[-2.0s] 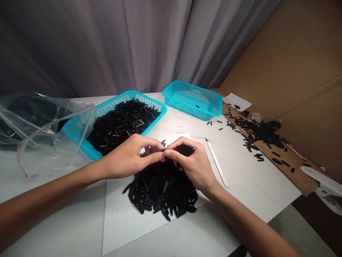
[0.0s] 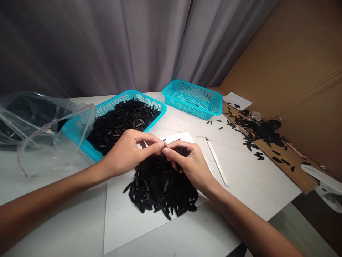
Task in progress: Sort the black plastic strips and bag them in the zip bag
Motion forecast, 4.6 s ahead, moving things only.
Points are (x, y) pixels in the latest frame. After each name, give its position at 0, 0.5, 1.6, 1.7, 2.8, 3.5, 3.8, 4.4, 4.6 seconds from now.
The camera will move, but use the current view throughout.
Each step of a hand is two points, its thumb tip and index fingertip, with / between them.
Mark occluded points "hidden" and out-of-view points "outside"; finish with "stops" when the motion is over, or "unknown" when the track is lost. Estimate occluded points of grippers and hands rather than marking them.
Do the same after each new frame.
handful of black plastic strips: (181, 154) (181, 156) (180, 162) (181, 162) (183, 151) stops
left hand: (166, 144)/(166, 152) (165, 143)/(163, 145) (166, 147)/(167, 150) (166, 149)/(167, 150) (165, 141)/(163, 146) (166, 145)/(164, 146) (166, 140)/(165, 143) stops
right hand: (161, 149)/(162, 154) (162, 151)/(165, 157) (166, 147)/(162, 157) (165, 148)/(166, 157) (165, 145)/(168, 148) (165, 145)/(167, 148) (167, 143)/(168, 149) (168, 142)/(168, 149) (167, 142)/(165, 147)

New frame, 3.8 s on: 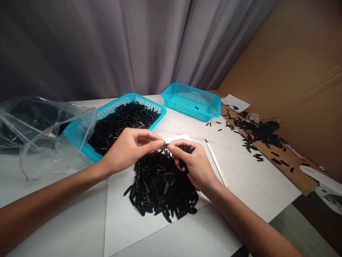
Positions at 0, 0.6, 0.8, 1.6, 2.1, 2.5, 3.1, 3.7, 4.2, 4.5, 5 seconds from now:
left hand: (166, 143)/(165, 145) (164, 146)/(164, 144) (164, 145)/(164, 145) (165, 145)/(165, 144) (164, 144)/(164, 144) (157, 159)/(168, 157) (151, 174)/(174, 182) (148, 150)/(164, 149) (170, 168)/(179, 161) (161, 151)/(166, 154) (168, 207)/(178, 157)
right hand: (167, 145)/(168, 151) (167, 144)/(167, 151) (167, 144)/(165, 149) (165, 148)/(165, 153) (167, 144)/(167, 148) (168, 146)/(166, 153) (169, 150)/(169, 155) (172, 143)/(167, 150) (174, 140)/(171, 147) (171, 144)/(163, 142) (188, 131)/(172, 130)

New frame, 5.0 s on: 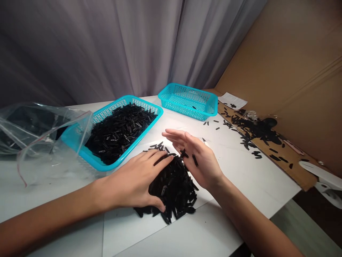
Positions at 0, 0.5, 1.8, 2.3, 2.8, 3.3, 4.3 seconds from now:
small bunch of black plastic strips: hidden hidden (162, 153) (165, 151) (168, 150) (169, 151) (169, 155)
left hand: (166, 208)/(175, 157) (162, 166)/(169, 164) (165, 155)/(168, 135) (163, 153)/(166, 145) (162, 149)/(163, 149) (164, 152)/(166, 143) (161, 148)/(162, 153)
right hand: (184, 131)/(167, 131) (178, 136)/(168, 138) (168, 143)/(159, 144) (166, 153)/(166, 147) (168, 150)/(167, 143) (170, 150)/(171, 143) (168, 147)/(167, 154)

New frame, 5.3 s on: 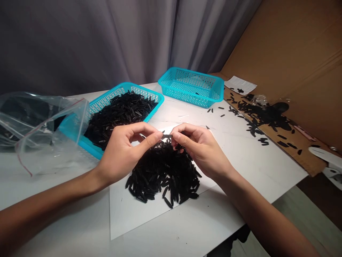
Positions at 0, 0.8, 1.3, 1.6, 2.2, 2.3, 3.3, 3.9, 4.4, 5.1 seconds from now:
left hand: (162, 134)/(163, 142) (163, 139)/(164, 138) (160, 136)/(161, 137) (161, 136)/(163, 137) (163, 136)/(163, 142) (160, 133)/(160, 138) (163, 140)/(163, 141) (163, 141)/(166, 137) (163, 135)/(165, 137) (164, 137)/(163, 147)
right hand: (170, 132)/(172, 141) (167, 139)/(164, 131) (168, 138)/(166, 136) (169, 135)/(167, 138) (169, 135)/(170, 143) (170, 134)/(169, 139) (166, 140)/(162, 136) (165, 141)/(167, 139) (167, 138)/(168, 142) (169, 134)/(170, 144)

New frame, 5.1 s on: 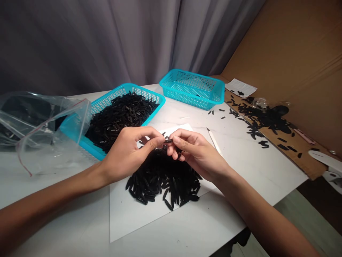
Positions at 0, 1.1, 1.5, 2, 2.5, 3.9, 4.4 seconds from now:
left hand: (165, 138)/(164, 149) (168, 143)/(165, 137) (164, 142)/(169, 144) (170, 139)/(170, 150) (157, 135)/(160, 126) (164, 140)/(164, 144) (163, 141)/(167, 141)
right hand: (171, 136)/(172, 146) (170, 137)/(172, 143) (172, 137)/(172, 145) (173, 135)/(176, 144) (172, 144)/(167, 132) (171, 136)/(172, 146) (171, 136)/(172, 146)

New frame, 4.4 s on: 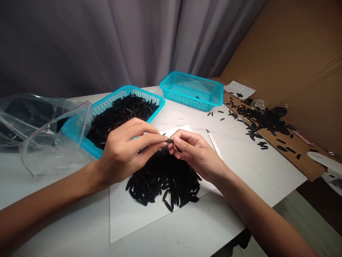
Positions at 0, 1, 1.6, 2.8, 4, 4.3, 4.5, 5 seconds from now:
small bunch of black plastic strips: (170, 143) (168, 148) (167, 141) (181, 146) (166, 142) stops
left hand: (163, 142)/(167, 142) (162, 147)/(165, 147) (161, 141)/(162, 142) (136, 113)/(137, 104) (164, 143)/(169, 139) (165, 146)/(168, 137) (165, 146)/(166, 134) (166, 142)/(167, 132)
right hand: (171, 137)/(172, 147) (164, 149)/(160, 137) (168, 141)/(167, 142) (177, 130)/(169, 130) (166, 141)/(161, 136) (165, 145)/(165, 141) (165, 145)/(166, 144) (167, 143)/(169, 144)

